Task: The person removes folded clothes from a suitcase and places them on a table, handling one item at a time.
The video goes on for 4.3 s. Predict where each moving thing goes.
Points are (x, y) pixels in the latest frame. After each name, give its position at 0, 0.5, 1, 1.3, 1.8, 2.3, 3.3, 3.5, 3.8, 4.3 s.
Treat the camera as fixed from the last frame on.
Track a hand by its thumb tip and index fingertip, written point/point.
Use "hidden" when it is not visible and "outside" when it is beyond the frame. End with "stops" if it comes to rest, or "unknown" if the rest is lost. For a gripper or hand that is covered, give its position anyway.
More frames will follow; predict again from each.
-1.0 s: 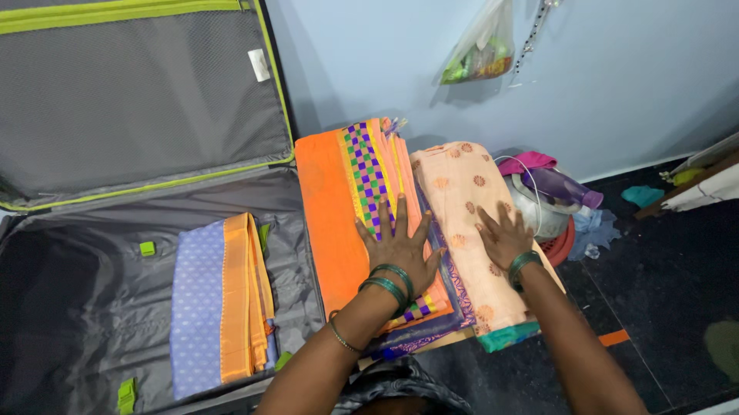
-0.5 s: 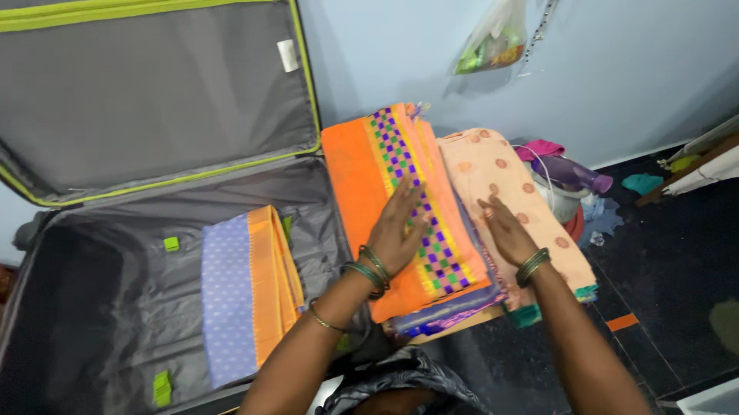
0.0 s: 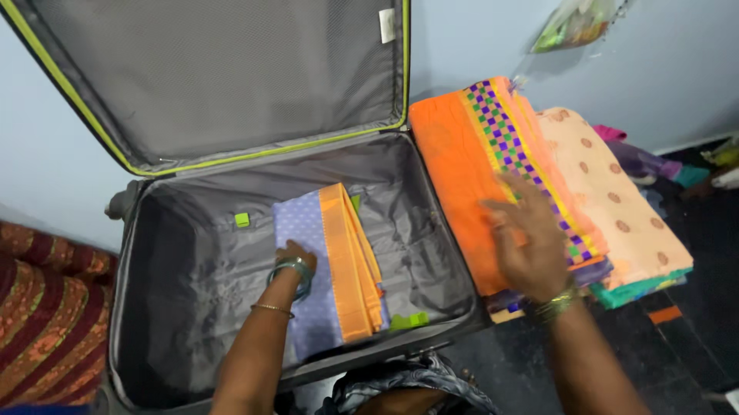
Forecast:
folded lavender saree with orange border: (328, 267) (329, 273) (331, 235) (344, 193) (531, 191) (694, 185) (602, 172) stops
left hand: (314, 251)/(289, 239) (310, 260)/(299, 266) (325, 229)/(321, 215) (320, 204)/(317, 181) (498, 191)/(456, 141) (649, 163)/(591, 126) (563, 170)/(538, 143) (557, 175)/(545, 146) (474, 206)/(475, 179) (307, 271)/(318, 252)
right hand: (494, 219)/(485, 204) (390, 267)/(395, 259) (387, 260)/(400, 237) (406, 234)/(408, 208) (587, 197)/(584, 167) outside (567, 196)/(562, 173) (569, 192)/(561, 174) (583, 171)/(568, 166) (369, 259)/(370, 246)

